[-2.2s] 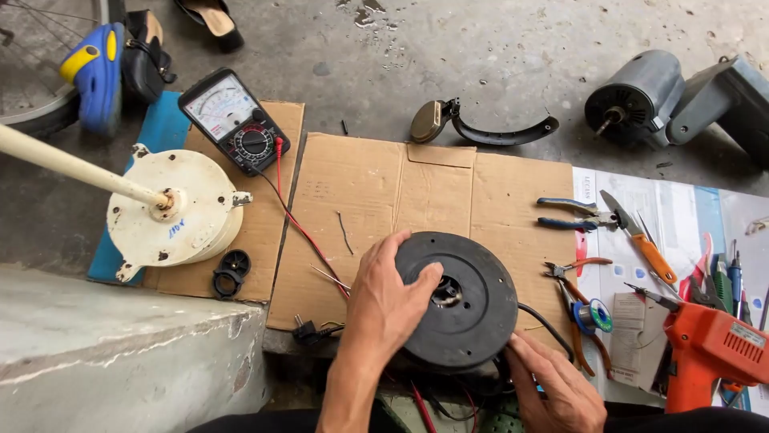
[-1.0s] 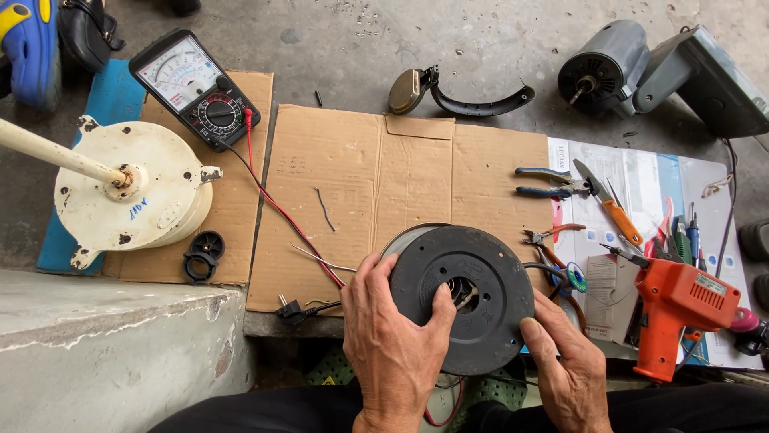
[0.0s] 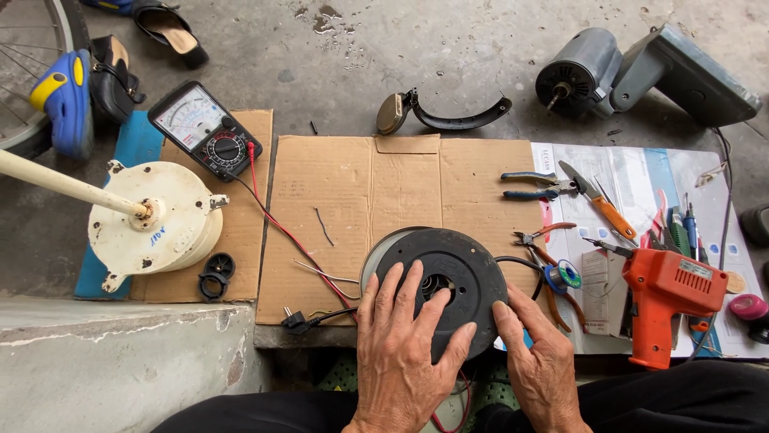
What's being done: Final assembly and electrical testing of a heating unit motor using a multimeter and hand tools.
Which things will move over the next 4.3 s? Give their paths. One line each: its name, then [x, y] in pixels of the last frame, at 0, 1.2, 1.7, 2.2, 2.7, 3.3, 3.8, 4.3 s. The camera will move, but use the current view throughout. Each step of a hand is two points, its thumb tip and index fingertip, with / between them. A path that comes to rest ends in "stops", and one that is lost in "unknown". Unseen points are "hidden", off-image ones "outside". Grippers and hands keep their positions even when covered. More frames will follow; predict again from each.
left hand: [468, 331]/[445, 295] [452, 324]/[424, 287] [414, 284]/[369, 264] [410, 276]/[373, 266] [404, 275]/[369, 264] [401, 266]/[375, 263] [400, 262]/[377, 262] [412, 266]/[372, 255]
right hand: [498, 314]/[498, 286] [497, 309]/[492, 287] [496, 307]/[490, 288] [491, 313]/[490, 289] [489, 312]/[489, 284] [487, 310]/[491, 291] [484, 312]/[488, 291] [480, 309]/[484, 294]

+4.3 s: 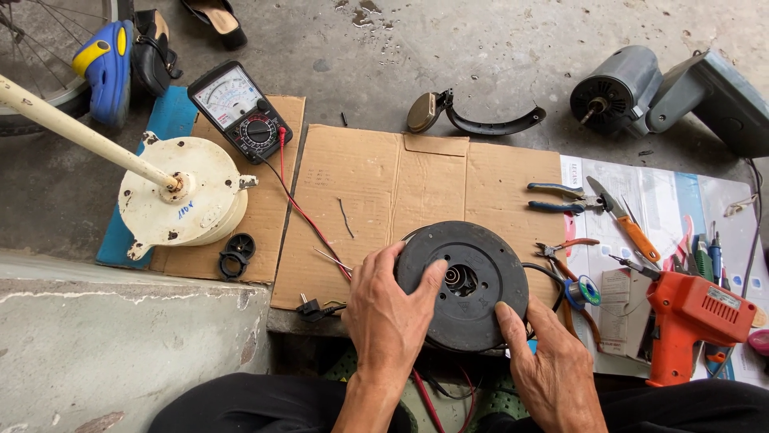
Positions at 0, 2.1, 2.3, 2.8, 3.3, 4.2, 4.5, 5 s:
round black plastic base cover: [461, 285] [440, 277] [463, 281] [469, 286] [480, 288] [506, 285] [502, 286] [492, 287]
left hand: [443, 265]/[402, 250] [425, 281]/[389, 265] [450, 273]/[404, 252] [454, 274]/[412, 252] [449, 277]/[431, 251] [436, 280]/[454, 250] [434, 279]/[450, 249] [443, 275]/[440, 254]
right hand: [506, 315]/[509, 301] [504, 307]/[505, 298] [542, 304]/[529, 292] [548, 304]/[531, 289] [555, 300]/[532, 288] [558, 286]/[535, 284] [552, 289]/[531, 283] [552, 291]/[527, 284]

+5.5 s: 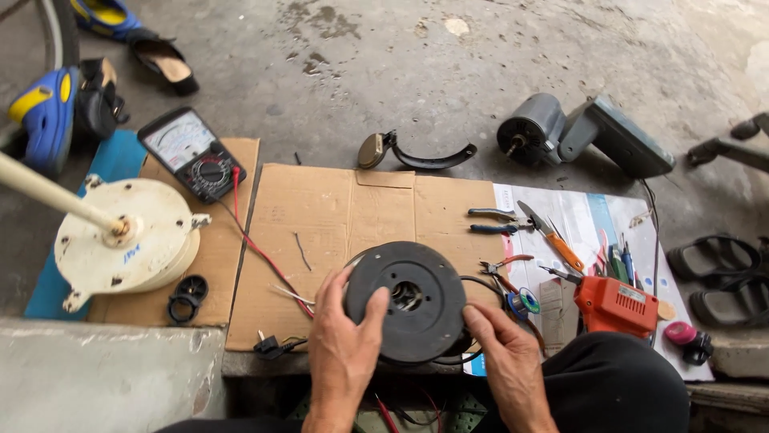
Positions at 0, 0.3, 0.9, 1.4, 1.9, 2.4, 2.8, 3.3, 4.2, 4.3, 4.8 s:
round black plastic base cover: [405, 301] [387, 294] [386, 288] [405, 286] [411, 293] [402, 287] [386, 280] [387, 275] [378, 262] [372, 264] [376, 272]
steel kettle body with black handle: [358, 267] [429, 338] [452, 321] [445, 337] [433, 357] [438, 329] stops
black power cord: [487, 284] [487, 284] [487, 284] [487, 284] [487, 284] [451, 342] [437, 336] hidden hidden hidden hidden
left hand: [382, 291]/[348, 270] [362, 281]/[351, 274] [377, 270]/[368, 259] [408, 251]/[387, 244] [411, 258]/[399, 238] [379, 240]/[341, 217] [440, 346]/[434, 358] [438, 328]/[435, 338] [406, 318]/[401, 347] [406, 320]/[396, 335] [421, 318]/[416, 346]
right hand: [469, 317]/[457, 301] [482, 330]/[471, 294] [457, 349]/[465, 298] [443, 368]/[466, 319] [434, 403]/[446, 349] [454, 342]/[439, 348] [456, 353]/[433, 348] [446, 364]/[422, 354] [436, 378]/[436, 391] [440, 375]/[435, 393] [449, 376]/[432, 393]

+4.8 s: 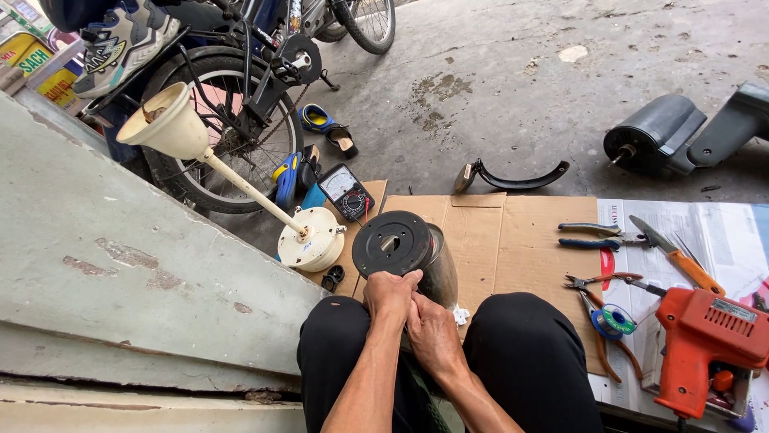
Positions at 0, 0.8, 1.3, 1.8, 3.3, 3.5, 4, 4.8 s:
round black plastic base cover: [392, 245] [403, 241] [397, 248] [398, 252] [399, 250] [407, 250] [403, 261] [393, 251]
black power cord: hidden hidden [446, 345] [426, 342] hidden hidden hidden [431, 288]
left hand: [416, 276]/[413, 295] [416, 275]/[424, 288] [421, 287]/[432, 289] [405, 305]/[430, 317] [422, 312]/[446, 326] [425, 319]/[439, 319] [430, 280]/[439, 293] [410, 258]/[428, 264]
right hand: [408, 300]/[405, 316] [408, 307]/[404, 318] [416, 281]/[430, 289] [418, 284]/[425, 292] [401, 288]/[421, 298] [420, 295]/[429, 307] [444, 304]/[441, 301] [416, 288]/[422, 313]

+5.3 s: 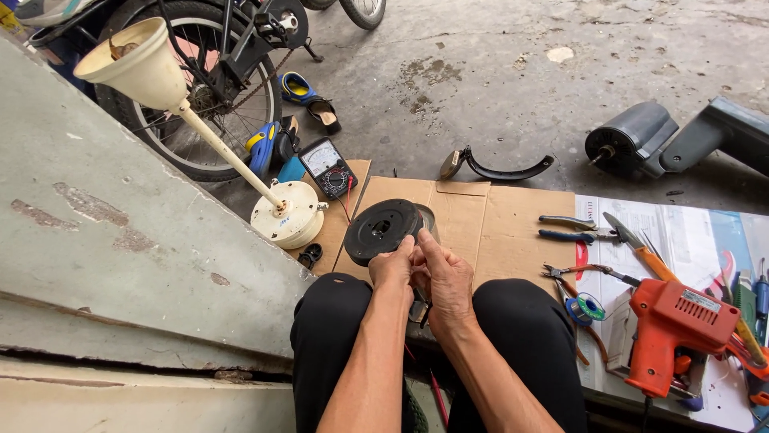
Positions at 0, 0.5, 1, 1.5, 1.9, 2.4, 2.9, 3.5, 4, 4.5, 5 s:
round black plastic base cover: [382, 232] [378, 229] [378, 238] [379, 236] [380, 231] [382, 229] [381, 229] [379, 226] [400, 248] [412, 241] [417, 239]
black power cord: [425, 310] [438, 283] [467, 251] [454, 249] [450, 248] [446, 248] [443, 249] [469, 255] [506, 303] [526, 262] [526, 262]
left hand: [407, 236]/[410, 253] [401, 234]/[415, 241] [404, 245]/[416, 258] [402, 244]/[411, 258] [406, 242]/[413, 256] [407, 241]/[413, 256] [408, 241]/[413, 255] [347, 239]/[393, 264] [379, 214]/[373, 227] [374, 226]/[373, 219] [379, 220]/[385, 212]
right hand: [424, 236]/[420, 264] [425, 290]/[436, 274] [485, 236]/[460, 245] [448, 245]/[438, 282] [442, 247]/[432, 283] [437, 248]/[426, 290] [433, 250]/[423, 291] [456, 246]/[438, 271] [423, 268]/[446, 259] [462, 249]/[454, 259] [466, 252]/[460, 251]

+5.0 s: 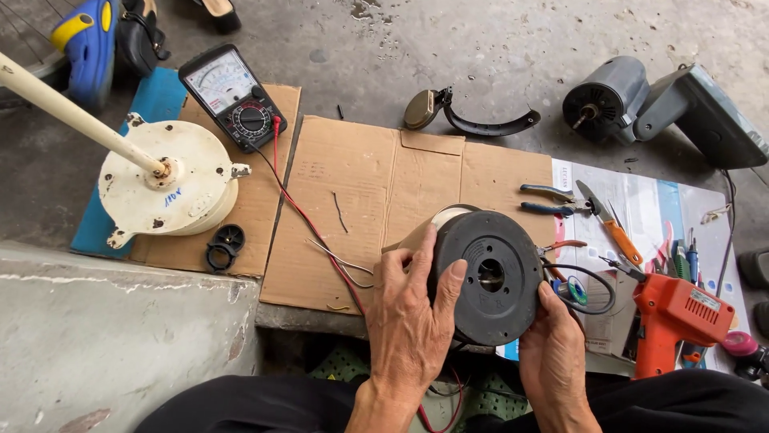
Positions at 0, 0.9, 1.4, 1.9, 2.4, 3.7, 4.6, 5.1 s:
round black plastic base cover: [487, 277] [481, 270] [473, 275] [477, 277] [469, 280] [474, 297] [491, 284] [504, 273]
steel kettle body with black handle: [423, 243] [423, 243] [472, 338] [469, 333] [466, 335] [455, 314] [460, 308] [456, 298]
black power cord: [601, 295] [601, 295] [619, 311] [633, 332] [629, 342] [625, 341] [631, 332] [635, 342]
left hand: [461, 268]/[434, 231] [450, 250]/[428, 215] [428, 241]/[418, 238] [448, 226]/[433, 221] [435, 228]/[425, 224] [438, 249]/[433, 236] [454, 246]/[444, 233] [470, 241]/[456, 224]
right hand: [549, 290]/[524, 279] [540, 288]/[518, 273] [535, 300]/[523, 287] [534, 305]/[528, 278] [529, 311]/[526, 276] [526, 321]/[515, 287] [537, 309]/[520, 281] [546, 309]/[528, 288]

